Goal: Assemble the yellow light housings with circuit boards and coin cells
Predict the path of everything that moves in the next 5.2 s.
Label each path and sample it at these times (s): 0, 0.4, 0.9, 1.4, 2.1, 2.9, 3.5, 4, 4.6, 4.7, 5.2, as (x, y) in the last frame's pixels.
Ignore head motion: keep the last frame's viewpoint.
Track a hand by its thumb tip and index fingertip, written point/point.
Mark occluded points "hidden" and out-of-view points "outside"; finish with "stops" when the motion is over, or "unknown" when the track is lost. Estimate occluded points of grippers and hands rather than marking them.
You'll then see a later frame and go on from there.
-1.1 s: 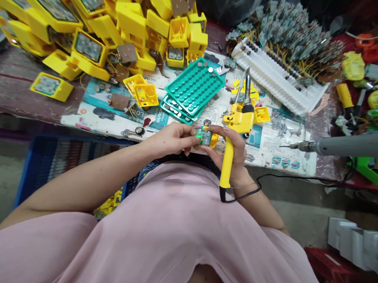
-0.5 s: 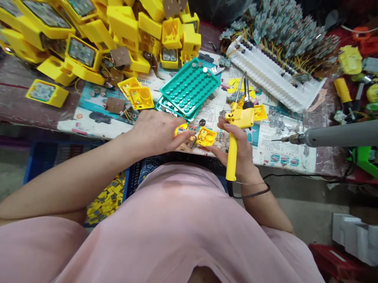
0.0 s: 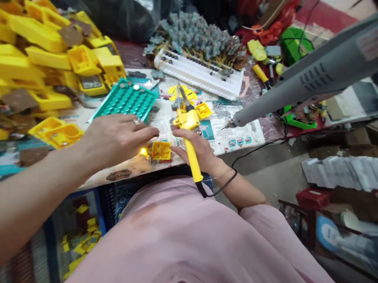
yellow soldering gun: (189, 130) (184, 121) (184, 120) (200, 130) (192, 122) (186, 117) (203, 132) (204, 150) (206, 169) (204, 170) (201, 169)
yellow housing with wired circuit board: (161, 151) (162, 151) hidden hidden (153, 151) (133, 164) hidden hidden hidden hidden hidden
small round black buzzer: (154, 140) (162, 138) (164, 139) (171, 134) (171, 136) (150, 142) (163, 142) stops
right hand: (170, 149)/(168, 133) (162, 142)/(164, 126) (175, 139)/(169, 124) (190, 148)/(189, 137) (174, 138)/(177, 130) (175, 134)/(171, 123) (189, 151)/(185, 135) unknown

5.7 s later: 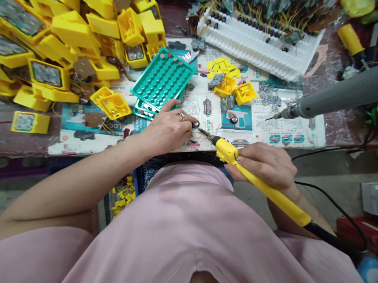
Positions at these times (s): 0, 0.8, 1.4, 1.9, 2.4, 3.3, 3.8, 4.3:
yellow soldering gun: (239, 163) (237, 163) (261, 161) (299, 184) outside outside outside outside
left hand: (192, 129)/(187, 139) (192, 129)/(188, 137) (190, 132)/(184, 136) (202, 125)/(190, 126) (279, 149)/(271, 145) (356, 77)/(355, 73) (355, 88)/(352, 81) (358, 85)/(361, 80)
right hand: (225, 165)/(237, 167) (224, 164)/(235, 165) (245, 163)/(260, 161) (282, 176)/(297, 170) outside outside outside outside

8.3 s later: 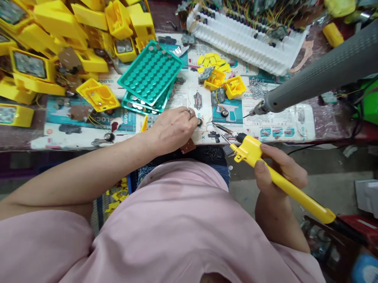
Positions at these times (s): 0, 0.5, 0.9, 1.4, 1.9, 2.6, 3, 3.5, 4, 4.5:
yellow soldering gun: (259, 159) (257, 161) (252, 162) (240, 164) (237, 165) (237, 164) (236, 165) (237, 164) (239, 166) (241, 167)
left hand: (190, 123)/(191, 127) (189, 120)/(184, 125) (196, 125)/(194, 128) (197, 126)/(193, 131) (199, 127)/(192, 131) (197, 127)/(192, 131) (195, 127)/(192, 131) (192, 127)/(193, 129) (192, 129)/(192, 131) (190, 130)/(192, 132)
right hand: (254, 162)/(258, 147) (250, 162)/(260, 148) (242, 164)/(253, 152) (230, 166)/(235, 156) (228, 169)/(227, 160) (229, 168)/(227, 161) (229, 170)/(226, 164) (228, 167)/(228, 161) (229, 168)/(230, 160) (231, 167)/(230, 160)

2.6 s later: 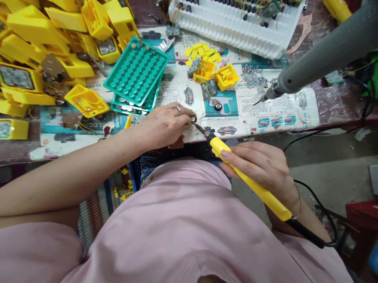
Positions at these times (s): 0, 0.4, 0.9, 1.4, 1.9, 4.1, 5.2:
yellow soldering gun: (232, 159) (231, 160) (232, 159) (234, 161) (235, 162) (345, 184) (208, 97)
left hand: (190, 124)/(185, 128) (188, 124)/(186, 129) (185, 125)/(186, 127) (185, 127)/(186, 129) (183, 127)/(186, 130) (170, 140)/(175, 137) (135, 71)/(149, 91)
right hand: (225, 164)/(221, 157) (226, 166)/(220, 160) (224, 163)/(221, 157) (224, 163)/(223, 156) (226, 163)/(223, 155) (352, 232)/outside (194, 118)/(190, 110)

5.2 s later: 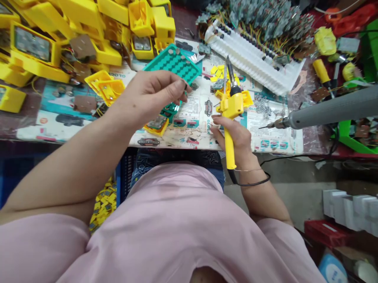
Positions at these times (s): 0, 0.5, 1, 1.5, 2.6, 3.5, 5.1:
yellow soldering gun: (231, 114) (233, 109) (236, 93) (269, 102) (209, 109) (249, 155) (247, 153)
yellow housing with wired circuit board: (156, 125) (156, 125) hidden hidden hidden (160, 163) (125, 142)
small round black buzzer: hidden (186, 98) (204, 111) hidden (194, 125) (177, 136) (177, 136)
left hand: (189, 83)/(186, 98) (187, 92)/(194, 96) (206, 110)/(210, 115) (199, 112)/(199, 106) (172, 121)/(173, 125) (165, 144)/(164, 146) (86, 79)/(83, 85)
right hand: (213, 129)/(212, 121) (206, 124)/(209, 115) (210, 114)/(211, 99) (255, 114)/(253, 104) (193, 130)/(192, 114) (248, 180)/(255, 132) (251, 152)/(251, 132)

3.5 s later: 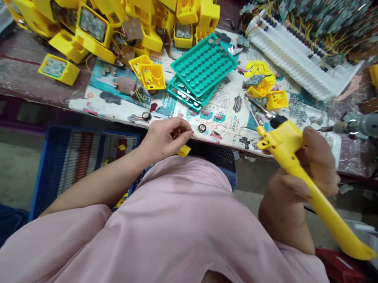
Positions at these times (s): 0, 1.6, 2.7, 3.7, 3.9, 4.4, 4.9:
yellow soldering gun: (291, 156) (279, 156) hidden (239, 110) (252, 105) (257, 101) (298, 119)
yellow housing with wired circuit board: (184, 150) (164, 121) (178, 106) (208, 115) (223, 115) (234, 113) (230, 114)
left hand: (192, 132)/(189, 135) (151, 52)/(144, 59) (162, 120)/(164, 124) (206, 114)/(202, 116) (218, 112)/(214, 113) (229, 110)/(223, 111) (222, 104)/(221, 104)
right hand: (287, 182)/(303, 131) (287, 155)/(287, 134) unknown

